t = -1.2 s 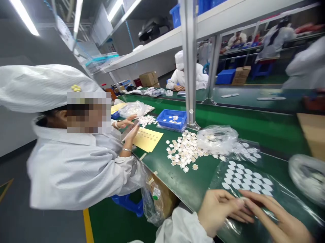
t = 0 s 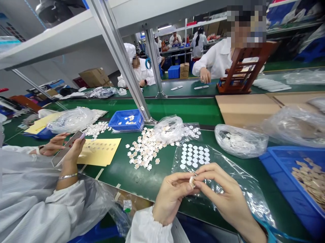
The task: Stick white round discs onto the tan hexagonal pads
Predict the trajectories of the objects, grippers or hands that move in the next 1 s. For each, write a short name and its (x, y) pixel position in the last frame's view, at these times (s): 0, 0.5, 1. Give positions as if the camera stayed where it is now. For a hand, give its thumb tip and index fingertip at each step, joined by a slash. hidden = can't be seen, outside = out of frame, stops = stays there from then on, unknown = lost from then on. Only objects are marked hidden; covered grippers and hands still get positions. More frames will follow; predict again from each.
tan hexagonal pad with white disc: (192, 182) (194, 186) (197, 189)
left hand: (195, 186)/(194, 177) (200, 193)/(197, 180) (203, 199)/(200, 184)
right hand: (197, 181)/(197, 183) (203, 187)/(201, 186) (206, 190)/(203, 190)

